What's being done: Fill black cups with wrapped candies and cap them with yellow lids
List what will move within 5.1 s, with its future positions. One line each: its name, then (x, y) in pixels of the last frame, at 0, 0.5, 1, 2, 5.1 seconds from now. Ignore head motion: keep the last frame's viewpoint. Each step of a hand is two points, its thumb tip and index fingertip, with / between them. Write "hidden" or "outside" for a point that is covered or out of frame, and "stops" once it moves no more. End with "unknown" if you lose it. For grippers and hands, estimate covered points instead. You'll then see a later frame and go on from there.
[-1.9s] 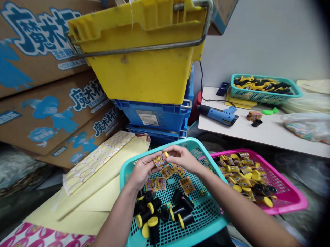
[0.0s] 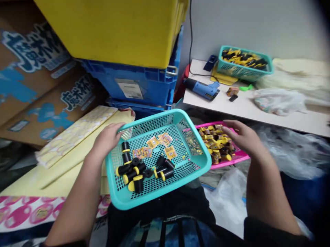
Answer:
teal basket with cups and label sleeves: (156, 158) (151, 158) (150, 157) (158, 148) (158, 148)
printed yellow label sleeve: hidden hidden (134, 151) (127, 133) hidden
left hand: (122, 132)/(125, 125) (121, 132)/(122, 126) (129, 132)/(132, 129) (126, 132)/(122, 126) unknown
right hand: (218, 130)/(219, 124) (145, 151)/(144, 149) (137, 151)/(137, 149) (126, 136)/(130, 137) (181, 37)/(176, 39)

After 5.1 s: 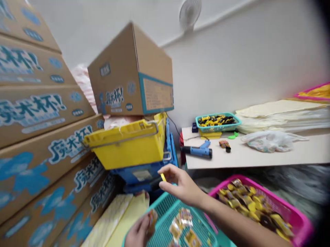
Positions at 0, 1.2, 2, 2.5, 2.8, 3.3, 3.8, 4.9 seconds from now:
printed yellow label sleeve: hidden (169, 220) (147, 222) (133, 231) (124, 237) outside (148, 227) (169, 212)
black cup with yellow lid: (157, 180) (176, 214) (152, 218) (138, 227) (128, 232) (110, 243) (150, 222) (172, 210)
right hand: (159, 178)/(159, 171) (180, 210)/(174, 206) (146, 123)/(148, 123) (132, 92)/(137, 100) (117, 60)/(118, 56) (111, 220)/(111, 217) (151, 220)/(151, 210) (177, 202)/(171, 202)

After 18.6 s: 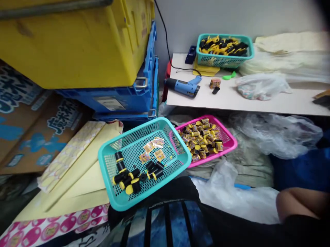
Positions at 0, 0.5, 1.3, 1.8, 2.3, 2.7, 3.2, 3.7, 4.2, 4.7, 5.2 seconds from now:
printed yellow label sleeve: hidden hidden (151, 138) (151, 140) (142, 145) (131, 149) (128, 149) (132, 149) (136, 150) (145, 147) (149, 146)
black cup with yellow lid: hidden hidden hidden hidden hidden hidden (154, 154) (156, 154) (156, 150) (158, 137) (159, 143)

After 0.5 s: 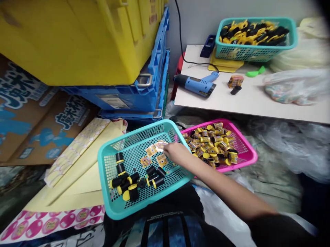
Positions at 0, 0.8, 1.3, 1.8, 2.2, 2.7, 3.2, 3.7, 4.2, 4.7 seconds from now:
printed yellow label sleeve: hidden (153, 144) (153, 146) (141, 151) (130, 155) (127, 154) (131, 154) (135, 156) (144, 155) (149, 154)
black cup with yellow lid: hidden hidden hidden hidden hidden (155, 163) (156, 163) (157, 159) (159, 146) (160, 153)
right hand: (167, 151)/(168, 153) (155, 143)/(158, 145) (152, 146)/(158, 142) (143, 151)/(147, 144) (146, 181)/(145, 180) (155, 157)/(149, 157) (154, 160)/(149, 154) (157, 154)/(152, 145) (161, 149)/(160, 139) (163, 155)/(163, 148)

